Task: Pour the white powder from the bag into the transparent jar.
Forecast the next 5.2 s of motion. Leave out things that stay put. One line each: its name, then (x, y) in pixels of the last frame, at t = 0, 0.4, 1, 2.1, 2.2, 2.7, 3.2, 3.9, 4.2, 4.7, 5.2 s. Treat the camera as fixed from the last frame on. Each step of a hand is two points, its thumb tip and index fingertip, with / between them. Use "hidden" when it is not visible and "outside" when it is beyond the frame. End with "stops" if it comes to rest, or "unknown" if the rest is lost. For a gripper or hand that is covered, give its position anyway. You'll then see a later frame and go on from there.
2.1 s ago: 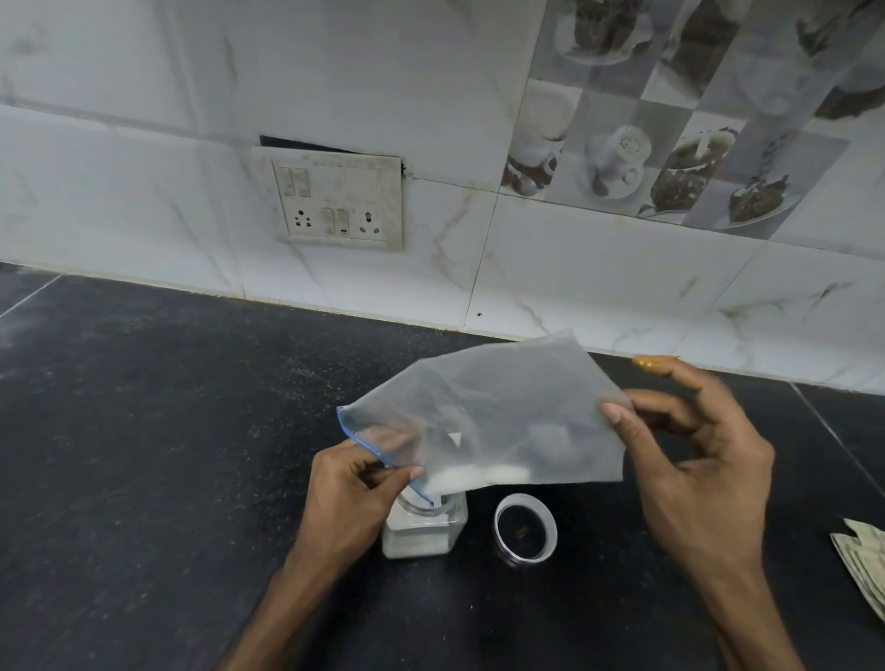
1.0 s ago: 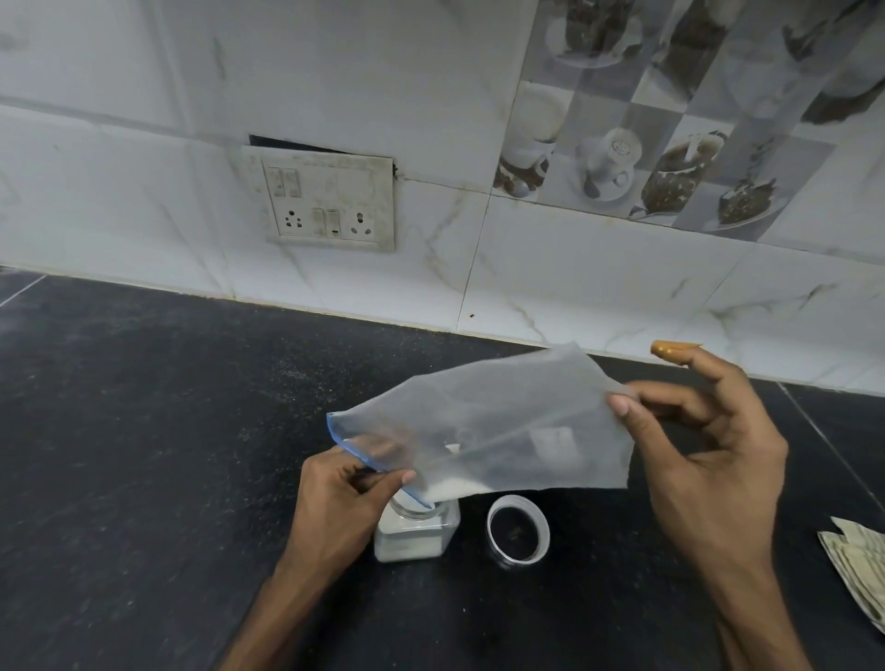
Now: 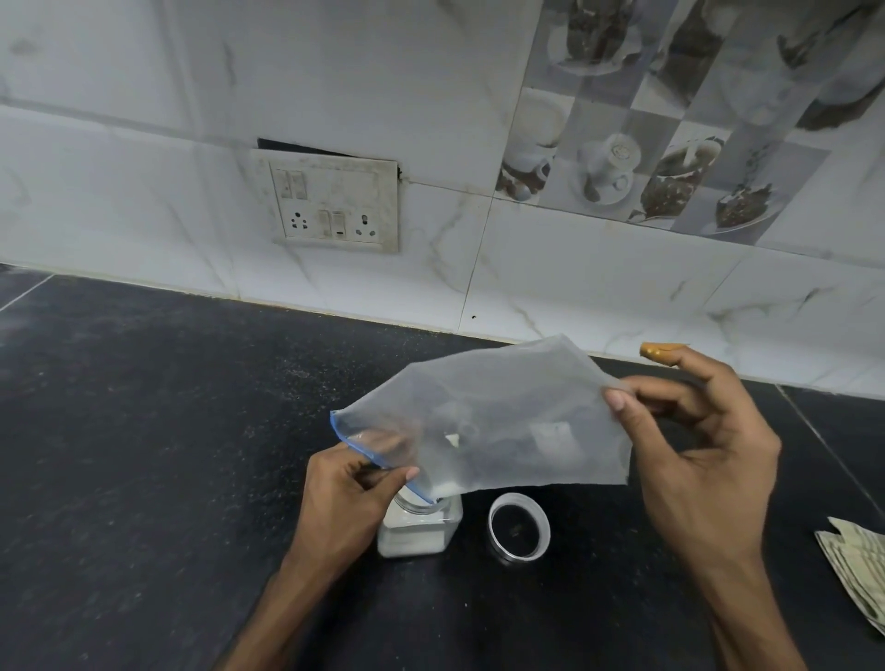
translucent zip bag with blue seal: (487, 419) (483, 419) (479, 415) (487, 418) (473, 406) (470, 418) (483, 415) (476, 430) (473, 427) (469, 425) (472, 414)
right hand: (611, 394)/(646, 349) (607, 399)/(640, 353) (596, 394)/(642, 340) (617, 383)/(656, 344) (582, 401)/(631, 342) (582, 402)/(623, 354) (597, 390)/(638, 351) (563, 447)/(595, 353) (549, 452)/(584, 357) (573, 445)/(600, 388) (560, 435)/(598, 393)

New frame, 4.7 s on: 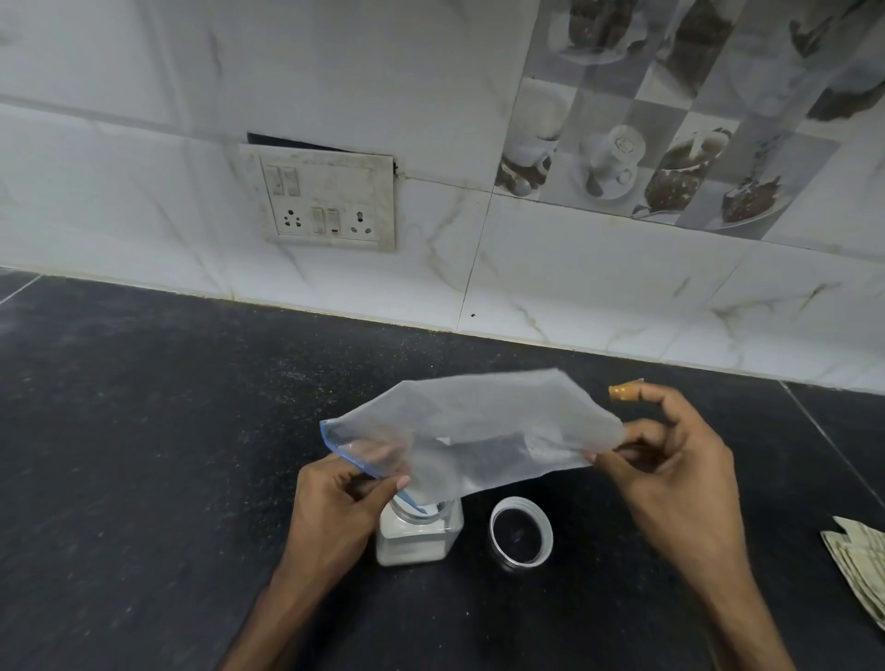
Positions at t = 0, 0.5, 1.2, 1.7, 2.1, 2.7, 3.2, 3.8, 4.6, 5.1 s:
translucent zip bag with blue seal: (470, 433) (473, 422) (461, 425) (452, 414) (452, 414) (467, 425) (513, 416) (512, 390) (495, 390) (488, 429)
left hand: (404, 480)/(405, 466) (404, 482)/(405, 459) (408, 484)/(406, 473) (412, 485)/(413, 462) (407, 486)/(399, 485) (410, 484)/(395, 490) (421, 438)/(411, 451) (465, 334)/(495, 320) (429, 389)/(417, 335) (437, 372)/(436, 377)
right hand: (578, 453)/(607, 395) (565, 444)/(605, 401) (568, 436)/(606, 404) (569, 435)/(603, 404) (576, 433)/(607, 392) (590, 425)/(632, 385) (622, 442)/(657, 417) (590, 474)/(642, 395) (575, 406)/(625, 371) (556, 455)/(601, 392)

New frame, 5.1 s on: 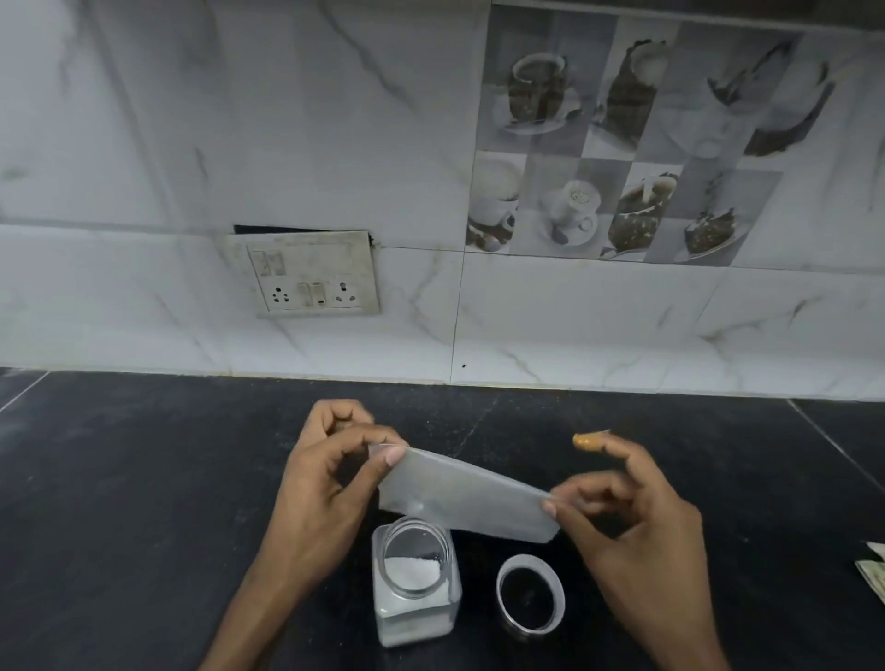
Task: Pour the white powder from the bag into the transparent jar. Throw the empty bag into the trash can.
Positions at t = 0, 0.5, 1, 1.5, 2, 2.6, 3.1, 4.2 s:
translucent zip bag with blue seal: (463, 494) (495, 486) (465, 499) (455, 490) (421, 479) outside outside outside
left hand: (407, 442)/(408, 446) (388, 433)/(351, 358) (409, 493)/(424, 469) (414, 484)/(421, 460) (376, 496)/(392, 496) outside outside outside
right hand: (538, 513)/(569, 446) (523, 456)/(514, 458) (499, 481)/(482, 471) (476, 491)/(492, 477) (467, 495)/(463, 477) (325, 666)/(306, 659) outside outside

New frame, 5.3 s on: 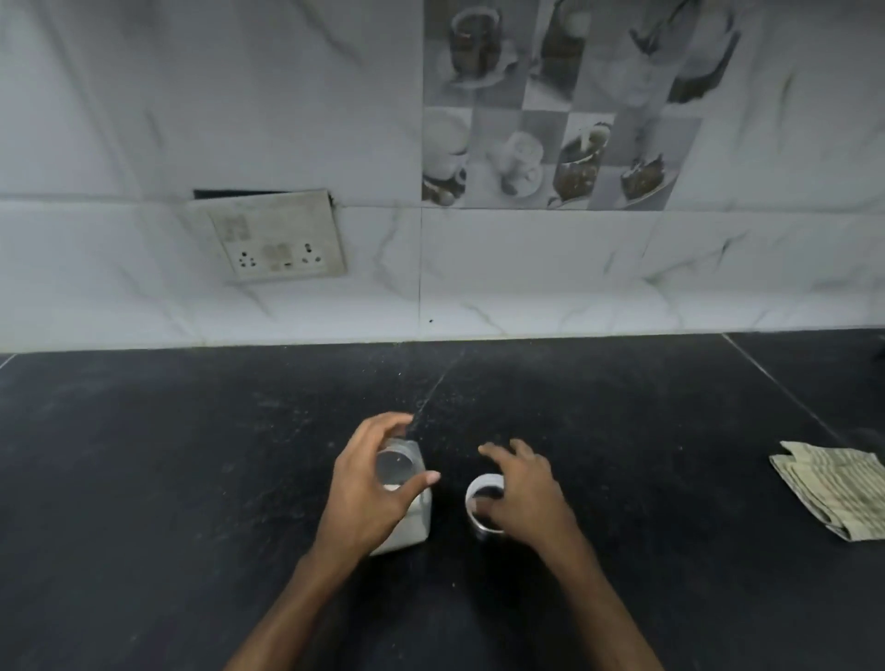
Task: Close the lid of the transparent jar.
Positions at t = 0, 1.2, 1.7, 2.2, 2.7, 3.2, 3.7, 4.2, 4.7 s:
transparent square jar: (401, 498) (398, 486) (396, 485) (397, 479) stops
round metal-rimmed jar lid: (487, 504) (411, 404) (386, 447) stops
left hand: (441, 472)/(412, 416) (433, 486)/(370, 397) (422, 488)/(368, 402) (423, 489)/(369, 405) (427, 484)/(376, 409) (425, 486)/(376, 410) stops
right hand: (469, 498)/(481, 442) (380, 430)/(419, 403) (355, 483)/(382, 437) (366, 483)/(395, 436) (374, 480)/(374, 399) (355, 461)/(387, 393) (366, 469)/(384, 388) (366, 457)/(382, 394) (356, 463)/(391, 389)

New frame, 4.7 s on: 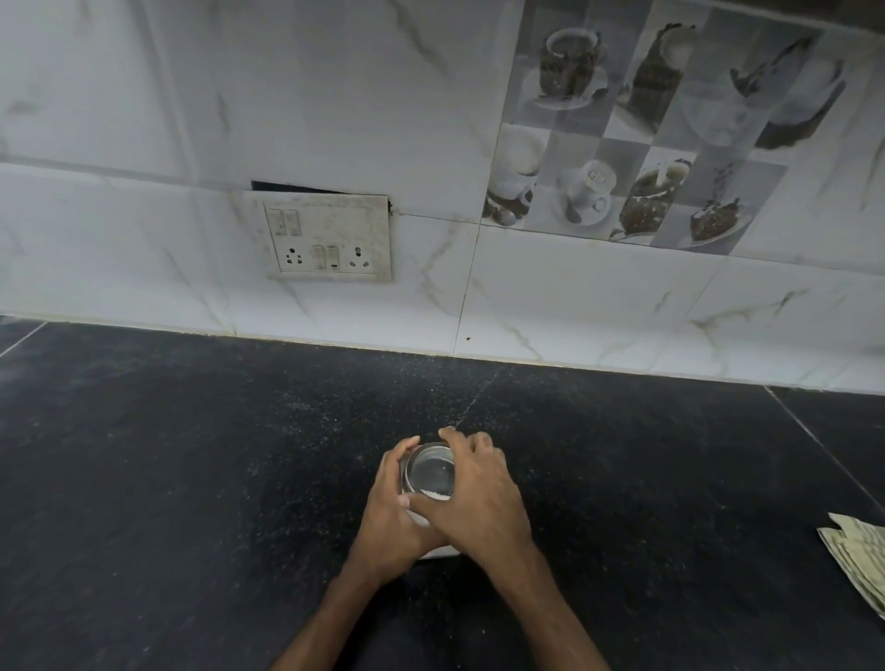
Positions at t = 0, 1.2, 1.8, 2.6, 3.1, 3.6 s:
transparent square jar: (430, 505) (431, 506) (427, 507) (421, 506) (432, 507) (429, 416)
round metal-rimmed jar lid: (431, 473) (431, 474) (425, 477) (424, 477) (434, 474) (433, 386)
left hand: (465, 524)/(419, 442) (466, 529)/(423, 443) (461, 519)/(422, 433) (457, 515)/(409, 433) (431, 542)/(425, 446) (422, 442)/(426, 371)
right hand: (400, 494)/(440, 417) (404, 492)/(428, 413) (396, 494)/(410, 434) (383, 486)/(418, 421) (423, 536)/(454, 432) (424, 437)/(449, 365)

